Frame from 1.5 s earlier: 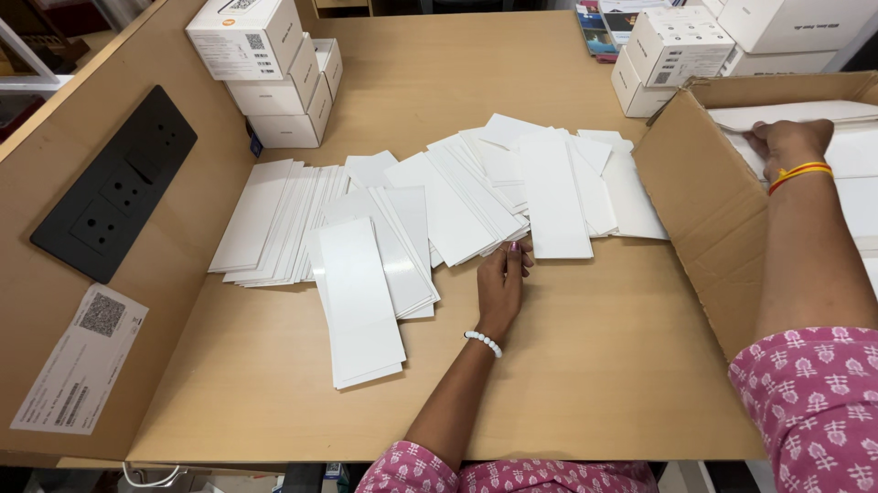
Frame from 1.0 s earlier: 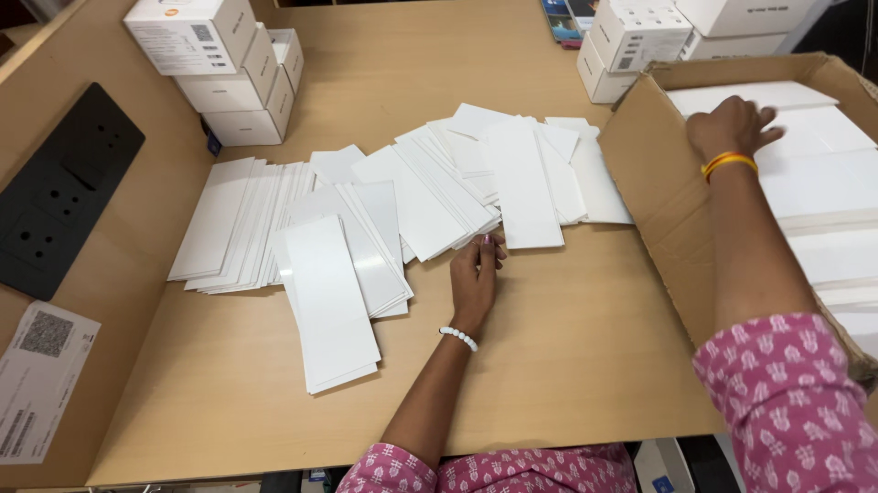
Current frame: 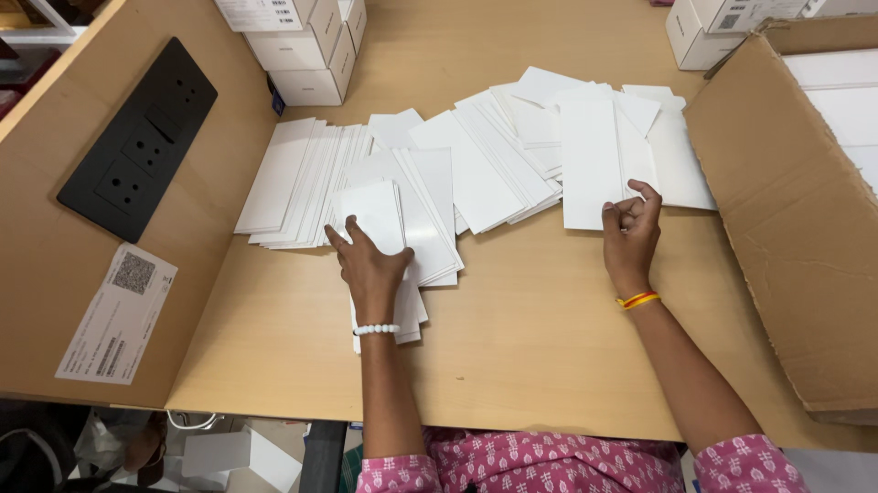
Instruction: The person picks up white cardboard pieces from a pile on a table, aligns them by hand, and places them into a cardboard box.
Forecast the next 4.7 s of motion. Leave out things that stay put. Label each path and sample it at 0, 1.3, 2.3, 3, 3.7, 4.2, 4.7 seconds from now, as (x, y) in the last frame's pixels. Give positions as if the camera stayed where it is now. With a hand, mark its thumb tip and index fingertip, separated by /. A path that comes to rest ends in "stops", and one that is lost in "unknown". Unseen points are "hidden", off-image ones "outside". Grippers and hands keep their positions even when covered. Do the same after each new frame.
white cardboard stack: (380, 253) (388, 249) (454, 270) (542, 220) (534, 211) (558, 201) (528, 209)
white cardboard bundle: (590, 159) (522, 218) (512, 218) (540, 202) (545, 167) (583, 179) (543, 200)
left hand: (413, 254)/(349, 219) (417, 247)/(349, 221) (452, 230)/(424, 203) (548, 230)/(517, 205) (559, 263)/(496, 198) (566, 274)/(508, 193) (543, 279)/(498, 202)
right hand: (609, 207)/(629, 185) (518, 249)/(520, 234) (524, 265)/(516, 244) (561, 234)/(547, 216) (543, 286)/(541, 228) (535, 308)/(528, 271) (523, 320)/(517, 261)

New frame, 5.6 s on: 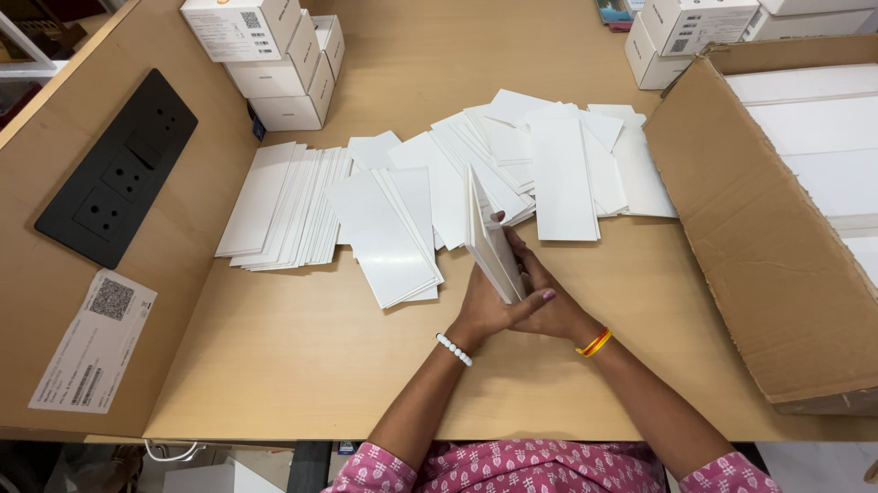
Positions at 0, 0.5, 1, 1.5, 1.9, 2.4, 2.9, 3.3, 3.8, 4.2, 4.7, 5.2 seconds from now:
white cardboard stack: (487, 238) (509, 231) (535, 219) (528, 219) (532, 218) (520, 216) (512, 219) (500, 215) (502, 216) (502, 216) (499, 213) (489, 234)
white cardboard bundle: (497, 234) (518, 230) (550, 217) (539, 218) (540, 217) (532, 216) (527, 220) (527, 217) (530, 218) (525, 218) (524, 217) (507, 237)
left hand: (552, 297)/(505, 214) (549, 302)/(522, 217) (541, 301)/(517, 217) (540, 300)/(514, 217) (542, 303)/(518, 215) (540, 293)/(510, 214) (531, 292)/(510, 212) (525, 286)/(506, 212) (525, 286)/(507, 215) (528, 286)/(507, 212) (525, 281)/(507, 216) (536, 276)/(492, 208)
right hand: (495, 323)/(509, 231) (502, 315)/(512, 247) (501, 317)/(507, 259) (506, 317)/(511, 258) (505, 321)/(509, 253) (509, 311)/(510, 248) (511, 309)/(511, 252) (518, 301)/(512, 256) (520, 300)/(515, 257) (516, 302)/(513, 258) (525, 297)/(514, 259) (529, 275)/(530, 241)

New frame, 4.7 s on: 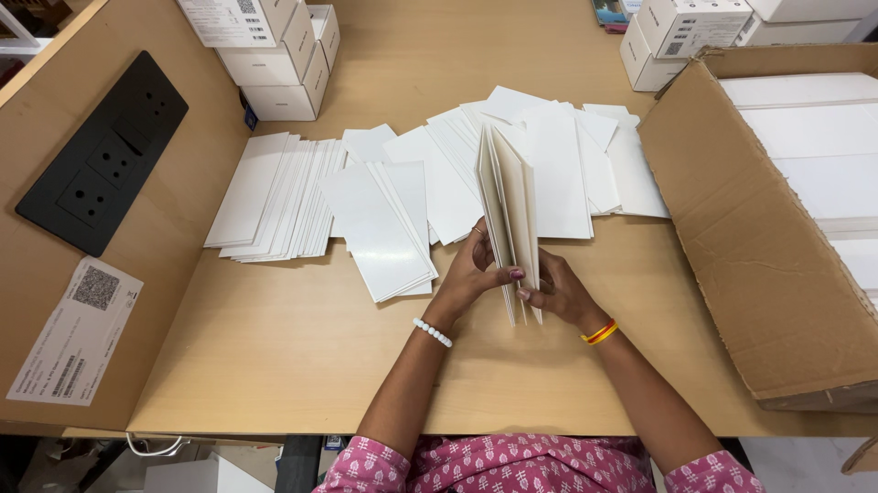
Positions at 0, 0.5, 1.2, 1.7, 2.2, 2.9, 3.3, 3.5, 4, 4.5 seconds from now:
white cardboard stack: (495, 208) (485, 229) (488, 238) (481, 234) (481, 233) (485, 232) (504, 242) (503, 240) stops
white cardboard bundle: (523, 212) (505, 231) (509, 225) outside (863, 115) (843, 118) stops
left hand: (520, 277)/(503, 212) (532, 271)/(489, 203) (540, 277)/(503, 212) (537, 266)/(499, 217) (537, 261)/(491, 210) (538, 266)/(495, 210) (541, 275)/(492, 205) (539, 278)/(490, 207) (539, 275)/(491, 206) (542, 279)/(484, 203)
right hand: (520, 293)/(509, 255) (524, 271)/(526, 237) (529, 252)/(534, 233) (867, 45)/outside (841, 119)/outside (801, 71)/outside (537, 262)/(535, 219) (530, 293)/(516, 234) (527, 299)/(517, 234) (526, 269)/(523, 243)

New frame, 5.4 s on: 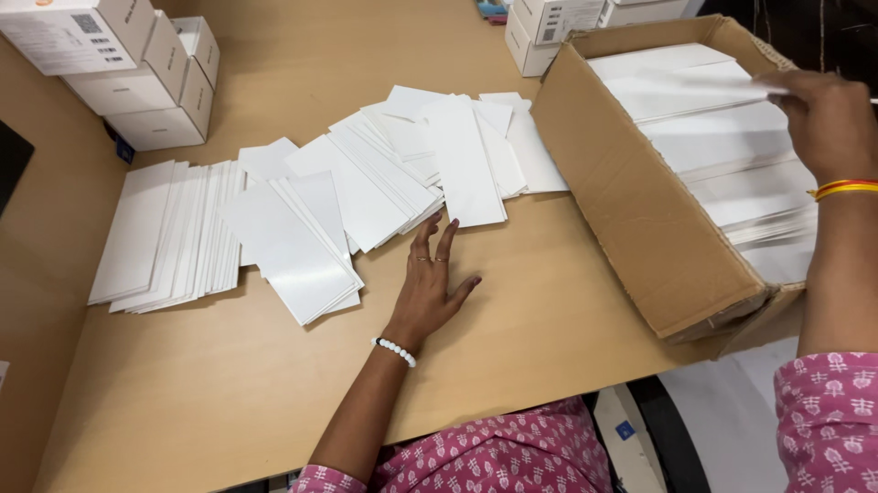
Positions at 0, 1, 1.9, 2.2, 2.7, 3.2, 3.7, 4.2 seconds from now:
white cardboard stack: (700, 90) (709, 122) (702, 141) stops
thin white cardboard stack: (464, 160) (464, 160) (464, 160) (464, 160) (462, 160) (467, 151) (394, 206) (395, 219)
left hand: (479, 279)/(454, 220) (476, 276)/(470, 243) (469, 277)/(465, 250) (466, 276)/(463, 248) (464, 273)/(462, 244) (463, 263)/(449, 232) (407, 232)/(374, 198) (444, 259)/(425, 220)
right hand: (778, 95)/(766, 81) (776, 130)/(758, 120) (734, 129)/(721, 119) (488, 190)/(506, 177) (451, 226)/(495, 183) (493, 197)/(501, 187) (441, 286)/(415, 241) (433, 309)/(423, 231)

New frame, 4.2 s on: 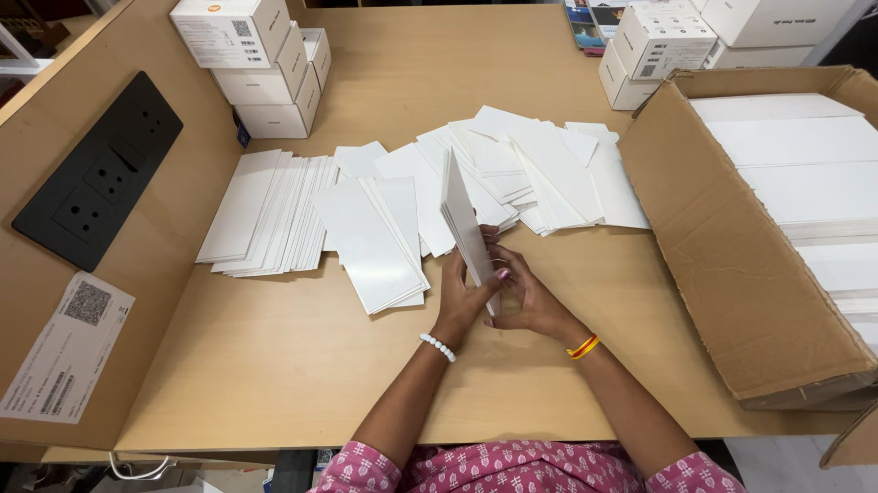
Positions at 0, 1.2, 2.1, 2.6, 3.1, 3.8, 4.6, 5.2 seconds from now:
thin white cardboard stack: (468, 230) (507, 232) (508, 235) (511, 235) (513, 236) (510, 235) (516, 236) (520, 231)
left hand: (509, 275)/(495, 235) (521, 300)/(494, 224) (516, 299)/(493, 227) (517, 302)/(495, 227) (516, 302)/(498, 227) (507, 293)/(494, 230) (522, 310)/(503, 227) (524, 310)/(505, 226)
right hand: (488, 324)/(490, 247) (503, 323)/(493, 258) (507, 323)/(492, 257) (505, 324)/(493, 255) (510, 327)/(492, 259) (510, 321)/(497, 265) (503, 327)/(495, 263) (497, 324)/(495, 263)

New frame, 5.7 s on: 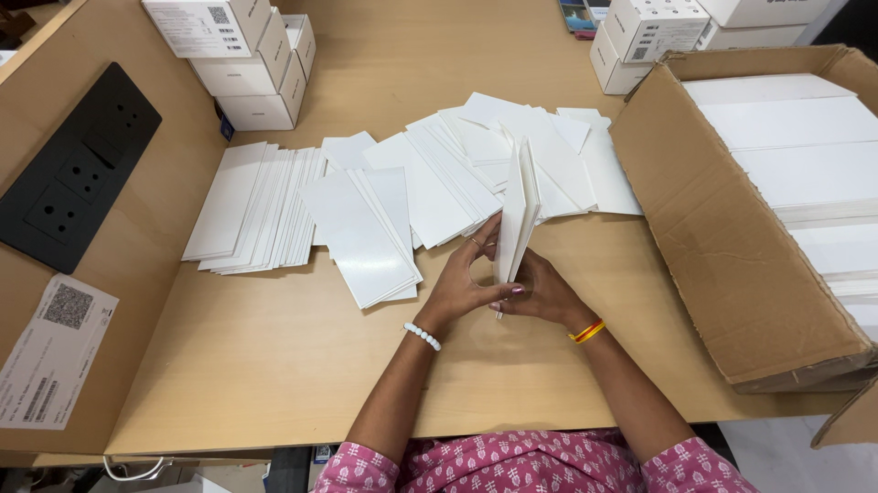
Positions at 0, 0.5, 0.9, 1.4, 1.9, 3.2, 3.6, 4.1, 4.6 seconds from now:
thin white cardboard stack: (517, 216) (502, 218) (536, 225) (766, 265) outside (793, 235) stops
long white cardboard pieces: (608, 164) (608, 164) (608, 164) (608, 164) (608, 164) (608, 164) (597, 162) (572, 159) (488, 246)
left hand: (521, 295)/(501, 212) (520, 280)/(484, 207) (528, 300)/(503, 215) (560, 331)/(512, 224) (544, 310)/(534, 269) (540, 307)/(532, 271) (534, 312)/(528, 279) (519, 263)/(502, 234) (416, 228)/(377, 218)
right hand: (493, 309)/(491, 248) (513, 282)/(517, 210) (515, 289)/(525, 201) (602, 301)/(602, 191) outside (602, 228)/(610, 188) (608, 213)/(603, 188) (608, 212)/(615, 201) (564, 242)/(571, 230)

